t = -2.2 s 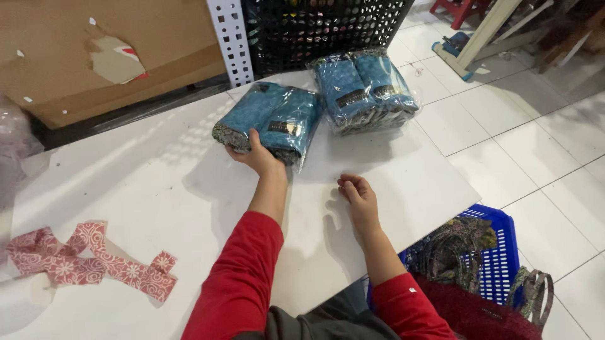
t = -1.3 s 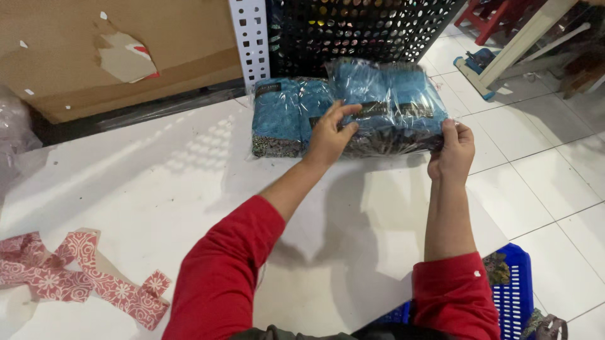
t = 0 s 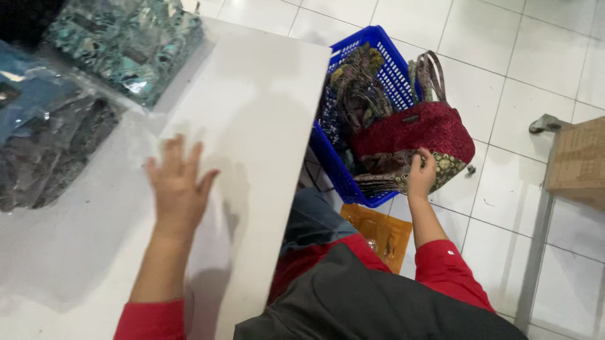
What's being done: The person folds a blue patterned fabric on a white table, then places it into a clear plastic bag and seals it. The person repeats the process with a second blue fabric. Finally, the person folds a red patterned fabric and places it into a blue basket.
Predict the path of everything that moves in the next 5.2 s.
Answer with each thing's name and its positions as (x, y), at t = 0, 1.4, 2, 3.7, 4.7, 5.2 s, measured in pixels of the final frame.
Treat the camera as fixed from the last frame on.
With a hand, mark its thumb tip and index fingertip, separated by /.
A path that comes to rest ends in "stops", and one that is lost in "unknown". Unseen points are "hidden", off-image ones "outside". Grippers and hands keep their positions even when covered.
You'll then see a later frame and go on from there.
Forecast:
red patchwork batik tote bag: (416, 144) (437, 170) (441, 168) outside (159, 313) outside
left hand: (217, 173)/(197, 144) (285, 211)/(288, 186) (287, 206)/(289, 183) unknown
right hand: (415, 154)/(420, 147) (484, 216)/(490, 218) (484, 201)/(487, 212) outside (133, 102)/(146, 97) (132, 47)/(133, 52)

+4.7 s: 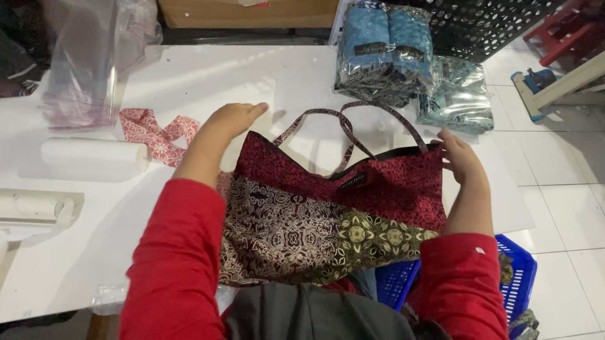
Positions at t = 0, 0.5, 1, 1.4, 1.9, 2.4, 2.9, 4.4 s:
red patchwork batik tote bag: (333, 210) (339, 190) (406, 59) (326, 208) (330, 197) (331, 188) (328, 184) (328, 182)
left hand: (263, 109)/(259, 117) (222, 104)/(224, 93) unknown
right hand: (445, 135)/(438, 138) (518, 135)/(513, 135) outside (481, 275)/(484, 273) (482, 189)/(478, 197) (435, 165)/(440, 166) (432, 183)/(440, 188) (430, 159)/(438, 162)

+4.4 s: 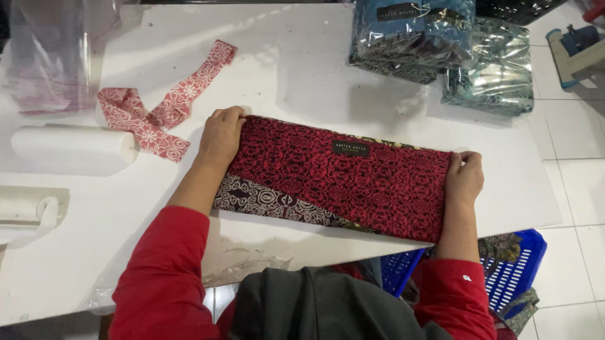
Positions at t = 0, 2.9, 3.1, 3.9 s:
red patchwork batik tote bag: (336, 179) (376, 183) (449, 218) (364, 143)
left hand: (243, 121)/(241, 114) (156, 88)/(144, 75) (216, 130)/(205, 122) (251, 165)/(256, 165)

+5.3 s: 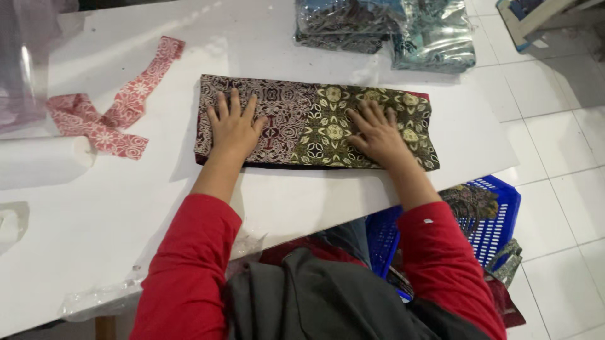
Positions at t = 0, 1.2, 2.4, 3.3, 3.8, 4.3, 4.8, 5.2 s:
red patchwork batik tote bag: (314, 125) (285, 157) (278, 140) (287, 155) (289, 158) (277, 177) (279, 166) (279, 156)
left hand: (265, 117)/(253, 94) (303, 247)/(320, 231) (185, 72)/(181, 73) (258, 135)/(256, 110) (310, 258)/(336, 236) (300, 264)/(322, 257) (292, 255)/(313, 243) (285, 232)/(297, 218)
right hand: (345, 138)/(347, 108) (314, 240)/(317, 228) (257, 200)/(257, 178) (361, 228)/(394, 215) (346, 250)/(338, 249) (299, 234)/(278, 208) (326, 199)/(323, 208) (357, 191)/(343, 186)

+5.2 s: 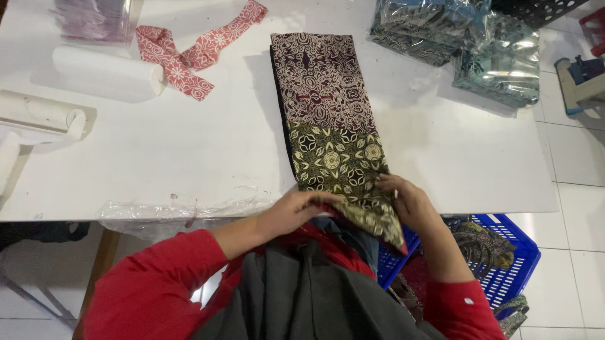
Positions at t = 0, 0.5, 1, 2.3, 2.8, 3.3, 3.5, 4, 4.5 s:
red patchwork batik tote bag: (331, 140) (331, 139) (326, 125) (329, 123) (332, 119) (332, 102) (330, 98) (323, 104) (321, 111)
left hand: (320, 212)/(335, 202) (307, 226)/(322, 216) (310, 181)/(303, 176) (297, 174)/(287, 185) (291, 209)/(305, 182) (299, 128)/(292, 111) (297, 115)/(286, 98) (292, 121)/(284, 112) (328, 69)/(332, 39)
right hand: (395, 193)/(383, 185) (378, 222)/(378, 210) (383, 184)/(390, 178) (369, 216)/(362, 168) (370, 206)/(362, 170) (382, 139)/(378, 142) (376, 124)/(375, 134) (321, 122)/(328, 92) (306, 131)/(308, 103)

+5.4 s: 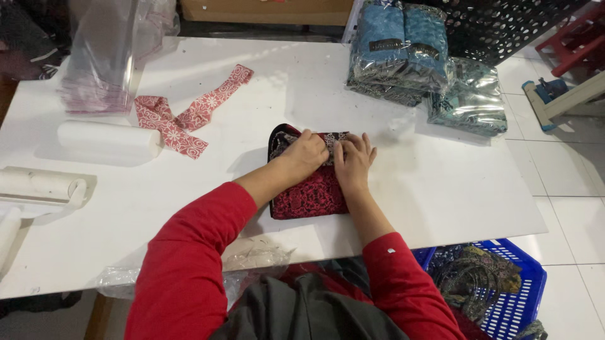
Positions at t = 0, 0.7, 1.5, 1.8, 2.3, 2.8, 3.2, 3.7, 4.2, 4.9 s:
red patchwork batik tote bag: (310, 177) (314, 172) (306, 167) (305, 168) (307, 172) (309, 172) (310, 174) (315, 162) (314, 146) (319, 155)
left hand: (317, 156)/(317, 151) (283, 170)/(296, 159) (264, 130)/(273, 126) (260, 134)/(269, 129) (285, 154)/(293, 148) (297, 163)/(297, 153) (293, 217)/(301, 191) (295, 148)/(294, 145) (280, 128)/(279, 132) (291, 131)/(289, 134)
right hand: (337, 144)/(340, 141) (330, 159)/(330, 154) (310, 156)/(316, 140) (314, 157)/(312, 137) (313, 160)/(305, 146) (316, 160)/(315, 154) (311, 168)/(308, 163) (326, 139)/(319, 149) (345, 125)/(349, 128) (357, 135)/(353, 136)

